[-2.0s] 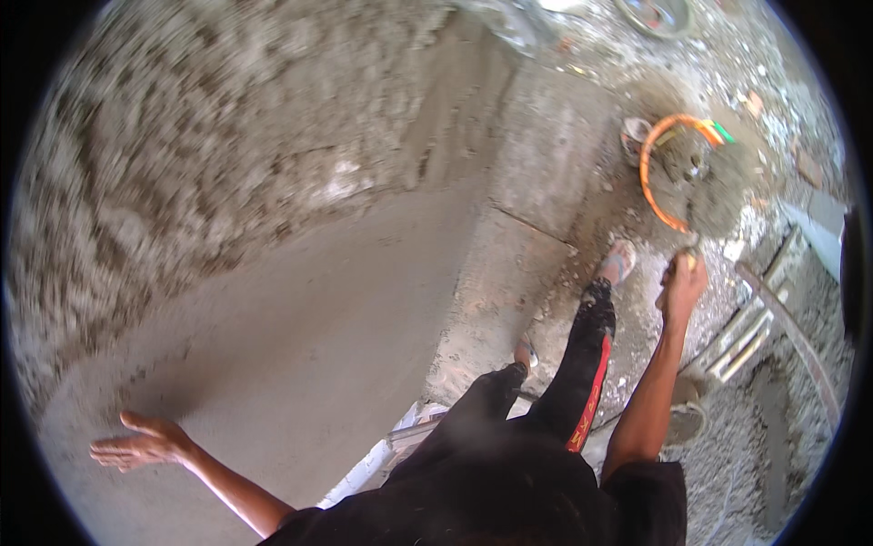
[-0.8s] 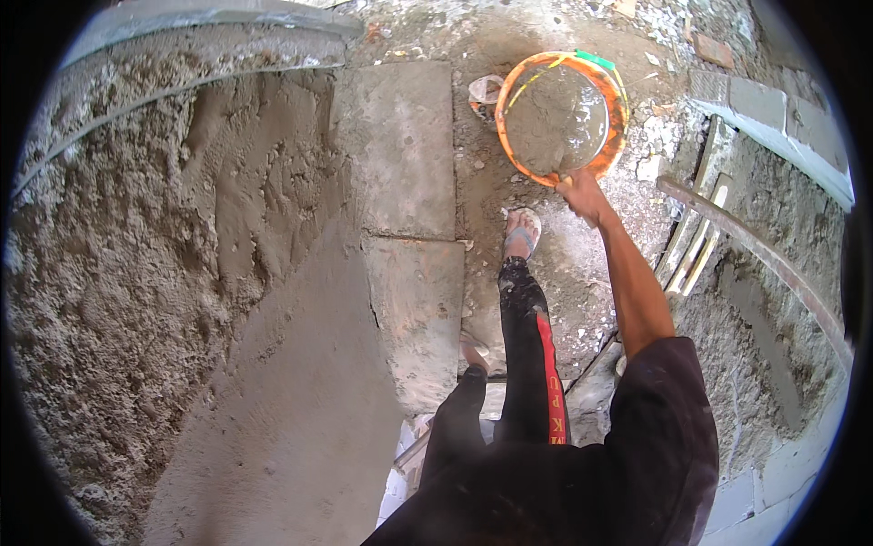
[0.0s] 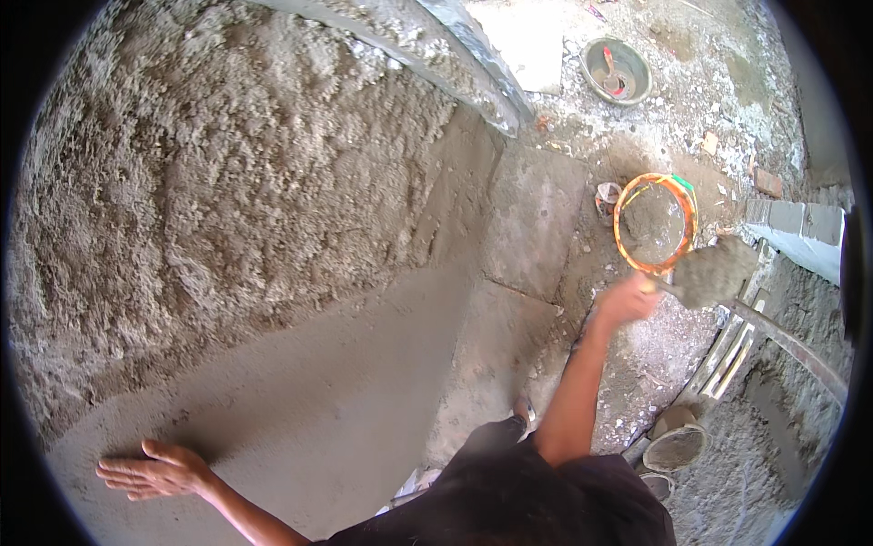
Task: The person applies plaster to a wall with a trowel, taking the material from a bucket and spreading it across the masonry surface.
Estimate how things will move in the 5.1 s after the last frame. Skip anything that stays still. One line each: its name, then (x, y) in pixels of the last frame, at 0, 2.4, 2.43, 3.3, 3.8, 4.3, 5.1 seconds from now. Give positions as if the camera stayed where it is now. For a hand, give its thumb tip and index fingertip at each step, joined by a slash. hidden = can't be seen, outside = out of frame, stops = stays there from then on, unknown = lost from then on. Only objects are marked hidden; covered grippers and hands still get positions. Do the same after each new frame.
steel trowel with wooden handle: (693, 278) (449, 126) (429, 118) (463, 116) (499, 136) (510, 155) (392, 73)
right hand: (643, 275)/(646, 280) (465, 139)/(463, 162) (463, 136)/(462, 157) (482, 119)/(473, 148) (505, 147)/(500, 161) (518, 163)/(510, 182) (379, 67)/(386, 108)

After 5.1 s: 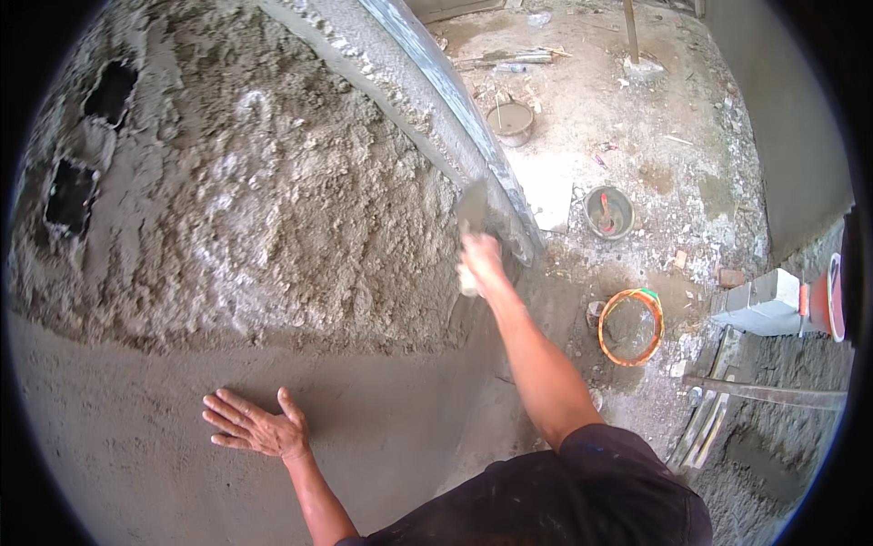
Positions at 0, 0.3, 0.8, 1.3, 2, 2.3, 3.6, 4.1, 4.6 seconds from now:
steel trowel with wooden handle: (469, 225) (295, 72) (642, 367) (637, 338) (618, 340) (669, 356) (615, 343) (644, 355) (458, 429)
right hand: (464, 221)/(462, 243) (301, 114)/(313, 125) (647, 389)/(651, 384) (640, 358)/(642, 359) (613, 363)/(612, 366) (641, 371)/(640, 370) (616, 367)/(617, 370) (623, 375)/(619, 378) (442, 457)/(451, 450)

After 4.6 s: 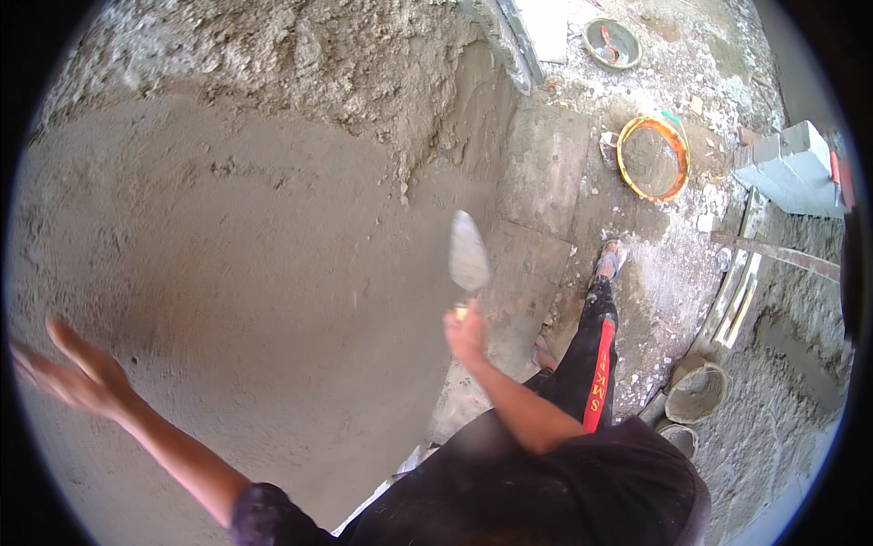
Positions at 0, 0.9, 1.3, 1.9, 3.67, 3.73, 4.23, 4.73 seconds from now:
steel trowel with wooden handle: (468, 268) (434, 181) (432, 127) (461, 144) (384, 211) (403, 201) (466, 184) (437, 166)
right hand: (450, 308)/(461, 298) (444, 197)/(433, 214) (436, 156)/(441, 170) (468, 156)/(463, 174) (390, 249)/(400, 254) (403, 238)/(413, 243) (466, 198)/(466, 209) (452, 183)/(450, 200)

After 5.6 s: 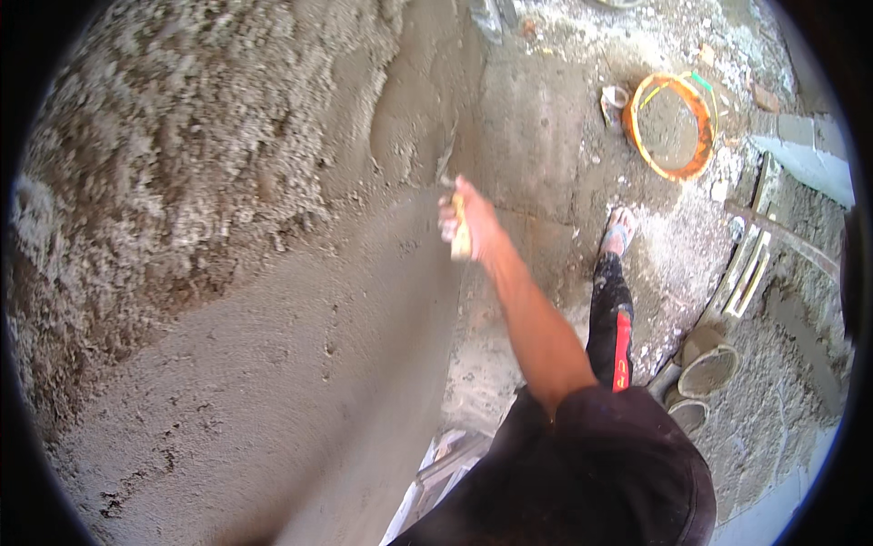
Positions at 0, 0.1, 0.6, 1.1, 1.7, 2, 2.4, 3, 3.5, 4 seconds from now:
steel trowel with wooden handle: (449, 171) (441, 110) (373, 240) (695, 133) (647, 138) (646, 144) (734, 135) outside (717, 187) (756, 181)
right hand: (455, 178)/(443, 202) (454, 129)/(445, 156) (400, 282)/(407, 267) (708, 163)/(709, 162) (645, 162)/(648, 168) (649, 185)/(645, 189) (708, 189)/(707, 187) (471, 115)/(504, 92) (728, 230)/(727, 235) (746, 227)/(747, 219)

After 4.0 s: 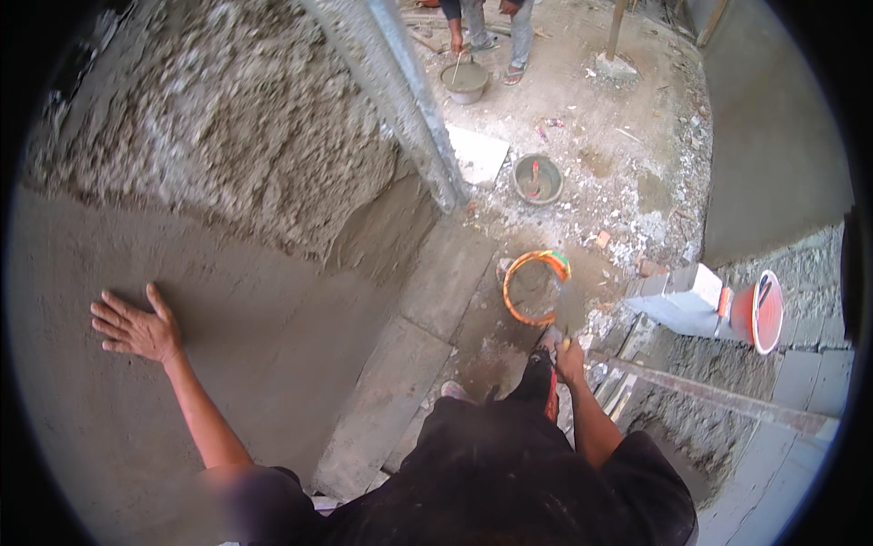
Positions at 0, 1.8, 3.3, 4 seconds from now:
steel trowel with wooden handle: (570, 315) (406, 223) (533, 299) (522, 286)
right hand: (554, 343)/(561, 341) (411, 229)/(406, 240) (529, 315)/(533, 319) (518, 305)/(517, 308)

